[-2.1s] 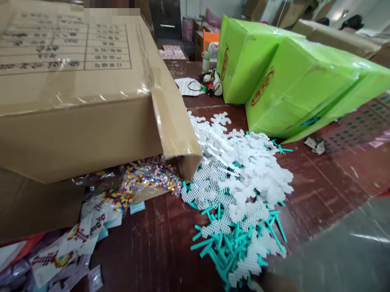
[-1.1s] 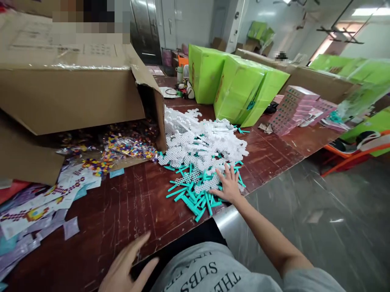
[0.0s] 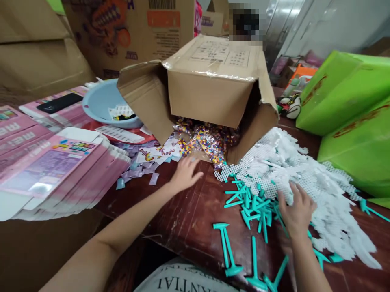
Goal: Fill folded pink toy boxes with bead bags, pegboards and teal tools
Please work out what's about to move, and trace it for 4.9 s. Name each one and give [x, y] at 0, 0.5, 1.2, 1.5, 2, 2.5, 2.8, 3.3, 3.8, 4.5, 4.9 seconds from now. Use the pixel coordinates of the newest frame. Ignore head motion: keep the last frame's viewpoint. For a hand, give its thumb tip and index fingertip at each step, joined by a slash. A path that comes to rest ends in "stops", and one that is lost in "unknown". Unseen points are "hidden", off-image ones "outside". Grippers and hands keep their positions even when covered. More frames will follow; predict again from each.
pile of white pegboards: [299, 182] [237, 165] stops
pile of printed pattern cards: [160, 152] [166, 152] [154, 155] [160, 157] [176, 162] [169, 160] stops
bunch of small purple and blue sachets: [135, 169] [135, 169] [135, 169] [135, 169] [135, 169] [139, 163] [143, 164] [141, 171] [145, 192] [183, 175] [188, 182]
left hand: [201, 172]/[200, 159] [161, 162]/[151, 149] [124, 162]/[112, 144] [55, 169]/[26, 150] [174, 173]/[165, 159] unknown
right hand: [277, 191]/[289, 182] [194, 126]/[203, 127] [162, 152]/[168, 142] [159, 153]/[169, 142] [170, 164]/[173, 150] [130, 155]/[135, 147] [136, 159]/[134, 151] [131, 153]/[141, 148] [120, 214]/[117, 205] [179, 186]/[175, 177] [160, 211]/[153, 203]

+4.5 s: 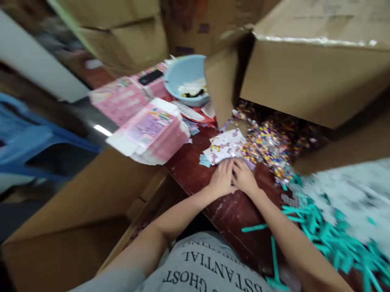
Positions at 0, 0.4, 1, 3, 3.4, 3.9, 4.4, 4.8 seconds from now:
pink toy box: [146, 126] [146, 126] [149, 128] [211, 222] [233, 216] [236, 217] [213, 193] [213, 189]
bag of colorful beads: hidden hidden hidden hidden hidden hidden [284, 174] [263, 177]
bunch of small purple and blue sachets: [235, 165] [236, 173] [224, 172] [238, 171] stops
left hand: [236, 187]/[233, 162] [166, 131]/[145, 111] [144, 122]/[135, 124] [210, 214]/[217, 184] [220, 187]/[221, 183] [226, 193]/[225, 185] [201, 174]/[198, 171] [250, 182]/[247, 166]
right hand: [229, 174]/[225, 164] [209, 189]/[204, 179] [210, 181]/[210, 171] unknown

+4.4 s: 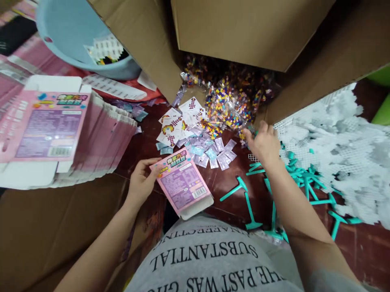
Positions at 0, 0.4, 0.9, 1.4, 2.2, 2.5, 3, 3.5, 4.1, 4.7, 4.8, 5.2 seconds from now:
pink toy box: [182, 182] [174, 184] [174, 184] [174, 184] [174, 184] [174, 184] [189, 186] [192, 181] [173, 182] [160, 180] [163, 181] [198, 185]
bag of colorful beads: [249, 135] [228, 148] [215, 166] [209, 168] [219, 163] [224, 166] [258, 169] [254, 163] [251, 158] [234, 154] [232, 154] [217, 151]
printed pattern card: hidden hidden hidden hidden [171, 117] [167, 115] [245, 159] [239, 154] [234, 150] [235, 158] [236, 158] [209, 147]
left hand: [162, 166]/[158, 164] [215, 158]/[209, 141] [207, 159]/[205, 160] [218, 175]/[210, 171] [178, 131]/[175, 118] [169, 117]/[165, 115] [183, 184]/[197, 157] [183, 190]/[197, 160] [169, 177]/[165, 163] [152, 182]/[144, 173] [154, 183]/[145, 174] [193, 175]/[185, 160]
right hand: [239, 132]/[250, 126] [229, 149]/[230, 134] [229, 152]/[221, 153] [218, 157]/[221, 145] [209, 165]/[211, 153] [219, 173]/[215, 171] [254, 168]/[251, 146] unknown

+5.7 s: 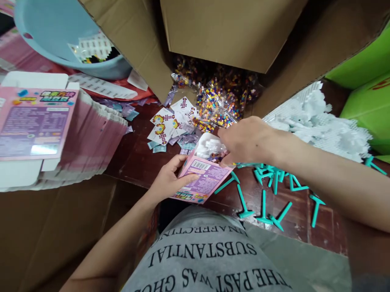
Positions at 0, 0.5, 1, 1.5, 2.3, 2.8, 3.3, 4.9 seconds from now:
pink toy box: [201, 177] [196, 171] [150, 150] [187, 179] [220, 167] [217, 175] [217, 169] [208, 177]
bag of colorful beads: [216, 156] [217, 150] [159, 151] [194, 173] hidden hidden hidden hidden
printed pattern card: [208, 149] [194, 153] hidden hidden hidden hidden hidden hidden
teal T-shaped tool: [227, 183] [227, 183] [227, 183] [232, 145] [227, 150] [221, 157] [201, 152] [188, 157]
left hand: [197, 177]/[193, 163] [193, 176]/[184, 162] [169, 164]/[158, 160] [185, 185]/[180, 175] [210, 185]/[199, 165] [212, 183]/[203, 165] [209, 176]/[191, 151] [201, 172]/[191, 150]
right hand: [222, 161]/[225, 144] [238, 145]/[223, 141] [239, 158]/[231, 142] [229, 152]/[232, 147] unknown

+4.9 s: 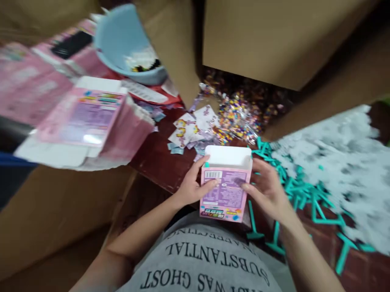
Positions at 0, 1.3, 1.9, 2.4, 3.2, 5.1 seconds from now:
pink toy box: [224, 188] [234, 205] [234, 203] [232, 213] [235, 216] hidden
teal T-shaped tool: [207, 165] [241, 189] [249, 191] hidden hidden hidden
left hand: [217, 182]/[210, 158] [219, 199]/[223, 187] [217, 193]/[221, 187] [221, 192]/[222, 186] [223, 190]/[220, 189] [69, 107]/[56, 110]
right hand: [247, 187]/[257, 161] [251, 206]/[245, 196] [251, 201]/[254, 182] [251, 205]/[249, 200] [253, 217]/[251, 203] unknown

